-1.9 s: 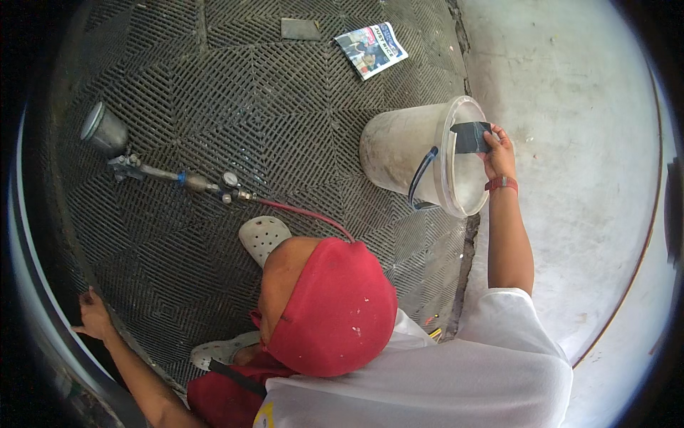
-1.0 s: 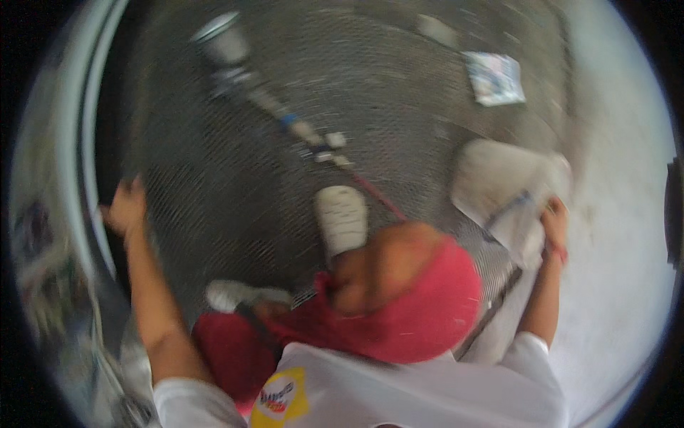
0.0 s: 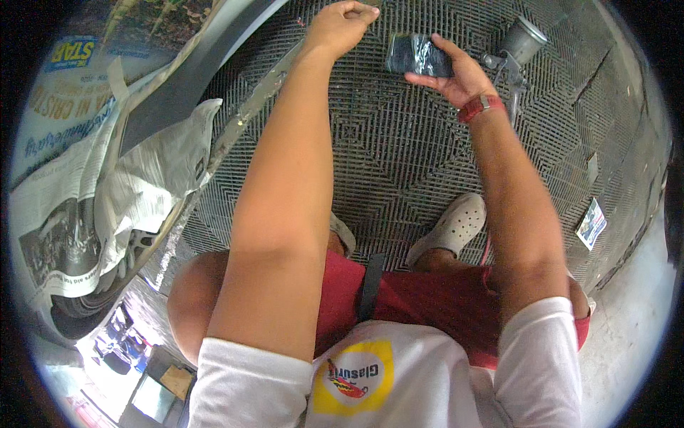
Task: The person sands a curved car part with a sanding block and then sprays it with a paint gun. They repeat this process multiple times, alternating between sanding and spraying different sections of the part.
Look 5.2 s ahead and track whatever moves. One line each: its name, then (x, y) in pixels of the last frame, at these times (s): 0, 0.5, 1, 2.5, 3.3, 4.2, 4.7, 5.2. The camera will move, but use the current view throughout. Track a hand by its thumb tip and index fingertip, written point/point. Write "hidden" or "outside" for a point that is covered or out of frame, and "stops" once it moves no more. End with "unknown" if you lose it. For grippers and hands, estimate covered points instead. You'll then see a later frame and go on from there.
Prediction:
dark sandpaper sanding block: (417, 56) (394, 46) (381, 46) outside (322, 4) outside stops
left hand: (381, 13)/(369, 16) (376, 41)/(373, 35) (375, 48)/(363, 41) (332, 167)/(341, 102) (334, 176)/(344, 108) (341, 177)/(350, 108) stops
right hand: (434, 38)/(420, 42) (410, 46)/(401, 39) (387, 40)/(387, 35) outside outside/(313, 1) outside stops

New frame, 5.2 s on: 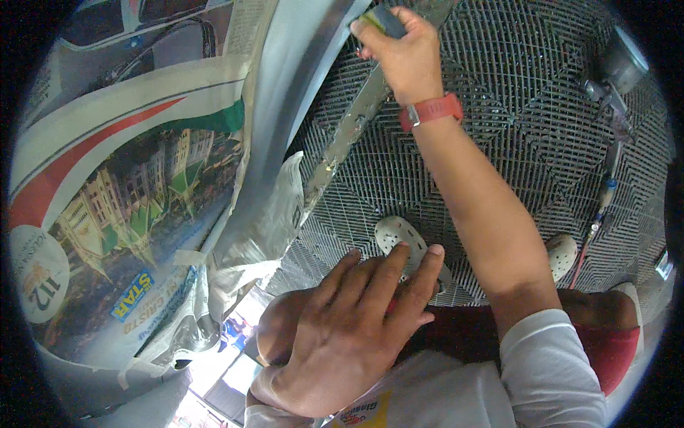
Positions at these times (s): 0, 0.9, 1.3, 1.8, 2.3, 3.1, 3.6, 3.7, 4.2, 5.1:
dark sandpaper sanding block: (381, 24) (335, 98) (389, 20) (382, 23) (354, 67) (486, 80) (507, 84) (505, 80) hidden hidden
left hand: (426, 322)/(437, 256) (424, 322)/(436, 260) (421, 326)/(430, 261) (425, 323)/(437, 259) (422, 297)/(425, 231) (427, 47)/(410, 30) (392, 90)/(369, 80) (396, 85)/(372, 76) (462, 47)/(447, 28) (529, 4)/(512, 2)
right hand: (351, 33)/(361, 30) (320, 95)/(332, 87) (357, 28)/(366, 26) (352, 30)/(361, 30) (329, 70)/(339, 69) (495, 72)/(497, 71) (530, 78)/(531, 71) (532, 75)/(533, 67) unknown

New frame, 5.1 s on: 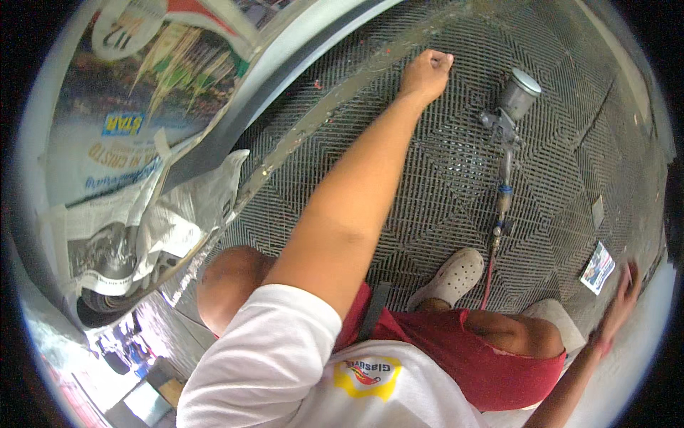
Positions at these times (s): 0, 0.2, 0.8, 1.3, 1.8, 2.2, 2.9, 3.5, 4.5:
metal paint spray gun with red hose: (504, 127) (504, 127) (513, 110) (437, 36) (361, 71) (347, 96) (378, 89) (333, 114) (378, 105)
left hand: (445, 60)/(435, 61) (427, 91)/(420, 92) (403, 74)/(397, 78) (369, 19)/(376, 46) (317, 56)/(322, 72) (276, 92)/(288, 102) (349, 60)/(343, 50) (249, 139)/(251, 134) (288, 97)/(301, 95)
right hand: (621, 269)/(627, 259) (542, 179)/(550, 162) (496, 119)/(497, 110) (456, 43)/(426, 48) (381, 69)/(365, 83) (363, 98)/(354, 105) (401, 90)/(380, 98) (345, 111)/(346, 123) (392, 101)/(390, 114)

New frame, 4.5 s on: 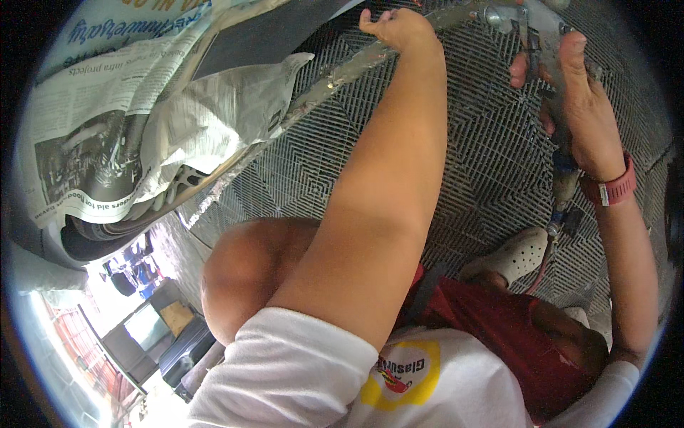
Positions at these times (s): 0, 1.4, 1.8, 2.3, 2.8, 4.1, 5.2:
metal paint spray gun with red hose: (541, 30) (499, 24) (497, 22) (497, 22) (491, 24) (509, 19) hidden
left hand: (372, 5)/(385, 9) (336, 13)/(361, 28) (329, 15)/(353, 28) (335, 20)/(349, 31) (319, 22)/(353, 22) (343, 32)/(346, 28) outside
right hand: (574, 33)/(527, 49) (529, 21)/(490, 48) (533, 25)/(489, 46) (532, 25)/(493, 56) (524, 15)/(478, 46) (538, 23)/(487, 37) unknown

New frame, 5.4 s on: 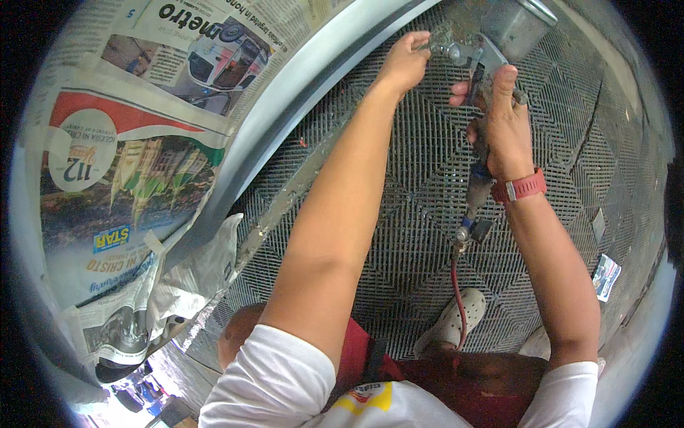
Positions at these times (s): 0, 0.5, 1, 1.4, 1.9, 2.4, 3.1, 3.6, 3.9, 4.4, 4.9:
metal paint spray gun with red hose: (486, 60) (415, 89) (324, 187) (338, 194) (357, 187) (343, 196) (376, 189) (360, 195) (365, 189) (387, 175) (401, 159)
left hand: (430, 52)/(425, 34) (349, 92)/(348, 75) (268, 182)/(260, 168) (267, 203)/(255, 197) (319, 148)/(312, 133) (270, 192)/(257, 198) (345, 160)/(333, 148) (294, 191)/(281, 192) (279, 170)/(259, 167) (302, 132)/(287, 117) (328, 97)/(328, 85)
right hand: (508, 64)/(464, 79) (428, 92)/(396, 112) (330, 204)/(321, 193) (329, 217)/(321, 205) (375, 205)/(354, 190) (351, 215)/(337, 187) (383, 211)/(365, 183) (367, 213)/(354, 196) (374, 205)/(359, 192) (389, 195)/(377, 170) (421, 155)/(387, 163)

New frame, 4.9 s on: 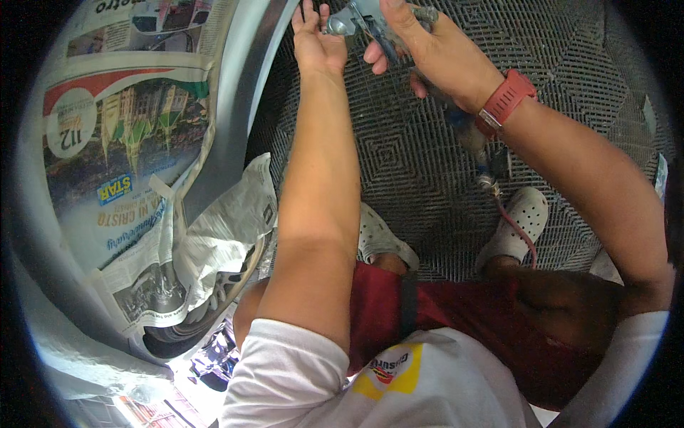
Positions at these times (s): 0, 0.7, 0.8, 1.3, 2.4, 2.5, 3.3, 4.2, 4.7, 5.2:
metal paint spray gun with red hose: (372, 15) (392, 26) (392, 23) (387, 18) (384, 6) (386, 6) (462, 25) (461, 30) (477, 46) (477, 45)
left hand: (307, 10)/(307, 3) (300, 40)/(297, 40) (304, 32)/(306, 37) (286, 31)/(295, 41) (274, 42)/(306, 44) (274, 42)/(307, 44) (289, 10)/(306, 19) (264, 65)/(294, 60) (288, 14)/(309, 22) (263, 59)/(283, 59)
right hand: outside/(367, 31) outside/(383, 28) outside/(382, 25) outside/(376, 28) outside/(382, 32) outside/(385, 29) (500, 18)/(452, 57) (503, 31)/(460, 58) (484, 49)/(471, 50) (477, 59)/(480, 42)

